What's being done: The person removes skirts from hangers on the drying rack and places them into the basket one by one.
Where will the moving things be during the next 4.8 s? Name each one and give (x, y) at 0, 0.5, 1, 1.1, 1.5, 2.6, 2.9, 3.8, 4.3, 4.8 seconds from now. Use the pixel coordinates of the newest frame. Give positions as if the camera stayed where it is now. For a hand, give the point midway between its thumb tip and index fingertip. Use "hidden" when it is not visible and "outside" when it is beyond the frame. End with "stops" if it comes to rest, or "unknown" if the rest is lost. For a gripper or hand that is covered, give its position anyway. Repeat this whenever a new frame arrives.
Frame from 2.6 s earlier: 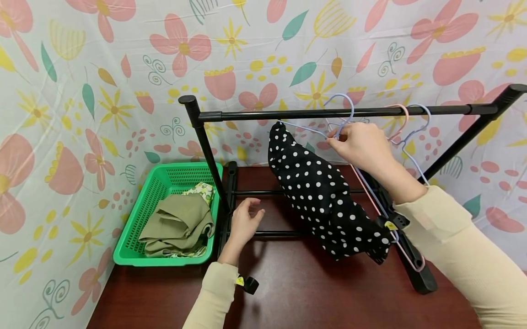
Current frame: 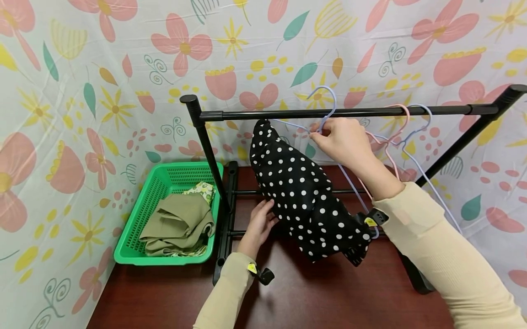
black polka-dot skirt: (303, 194) (301, 194) (297, 194) (297, 194) (293, 191) (297, 191) (296, 191) (289, 185) (285, 183) (281, 181)
light blue hanger: (319, 133) (323, 132) (325, 131) (325, 131) (327, 131) (322, 138) (323, 138) (331, 136) stops
left hand: (281, 199) (276, 200) (271, 198) (270, 197) (265, 191) (269, 169) (268, 165) (248, 168) (240, 168) (234, 168)
right hand: (331, 139) (333, 139) (335, 138) (335, 139) (338, 139) (328, 142) (329, 143) (335, 142) (335, 140) (341, 144)

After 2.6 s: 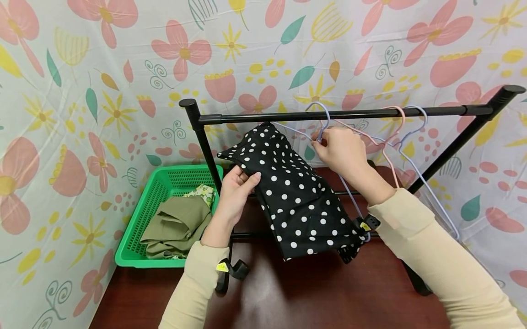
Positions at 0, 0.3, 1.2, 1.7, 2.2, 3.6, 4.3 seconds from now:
black polka-dot skirt: (295, 192) (294, 192) (286, 186) (283, 184) (279, 182) (272, 175) (270, 176)
light blue hanger: (319, 140) (320, 140) (328, 137) (329, 137) (329, 137) (334, 135) (335, 137)
left hand: (268, 170) (266, 167) (247, 170) (239, 170) (232, 169) (206, 167) (194, 163)
right hand: (325, 143) (326, 145) (332, 143) (332, 141) (338, 146) (345, 143) (345, 145)

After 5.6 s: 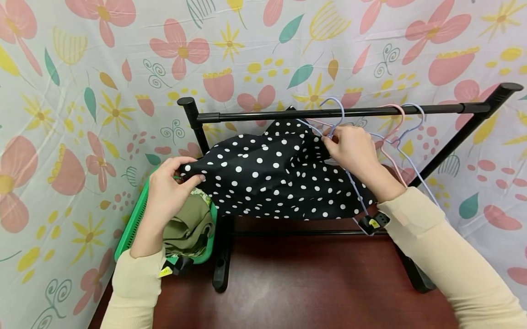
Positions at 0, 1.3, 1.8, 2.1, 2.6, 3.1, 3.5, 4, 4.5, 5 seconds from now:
black polka-dot skirt: (272, 175) (274, 175) (266, 178) (262, 178) (260, 182) (256, 188) (226, 198) (209, 197) (185, 196) (162, 185)
light blue hanger: (331, 135) (330, 135) (330, 136) (330, 136) (332, 138) (334, 138) (339, 136) (343, 136) (349, 135) (352, 136)
left hand: (208, 169) (209, 167) (195, 157) (191, 154) (192, 153) (191, 150) (183, 146) (160, 141) (125, 132) (98, 122)
right hand: (342, 143) (340, 143) (342, 144) (341, 144) (341, 146) (343, 146) (343, 141) (350, 143) (358, 142) (359, 143)

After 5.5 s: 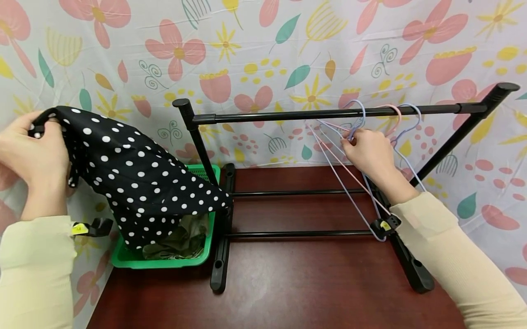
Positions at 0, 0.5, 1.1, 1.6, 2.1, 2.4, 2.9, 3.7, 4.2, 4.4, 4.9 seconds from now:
black polka-dot skirt: (138, 177) (141, 178) (167, 193) (173, 206) (177, 215) (176, 216) (169, 213) stops
left hand: (60, 113) (83, 122) (128, 144) (139, 172) (163, 184) (185, 197) (197, 218) (178, 209) (179, 213) (182, 216) (189, 215)

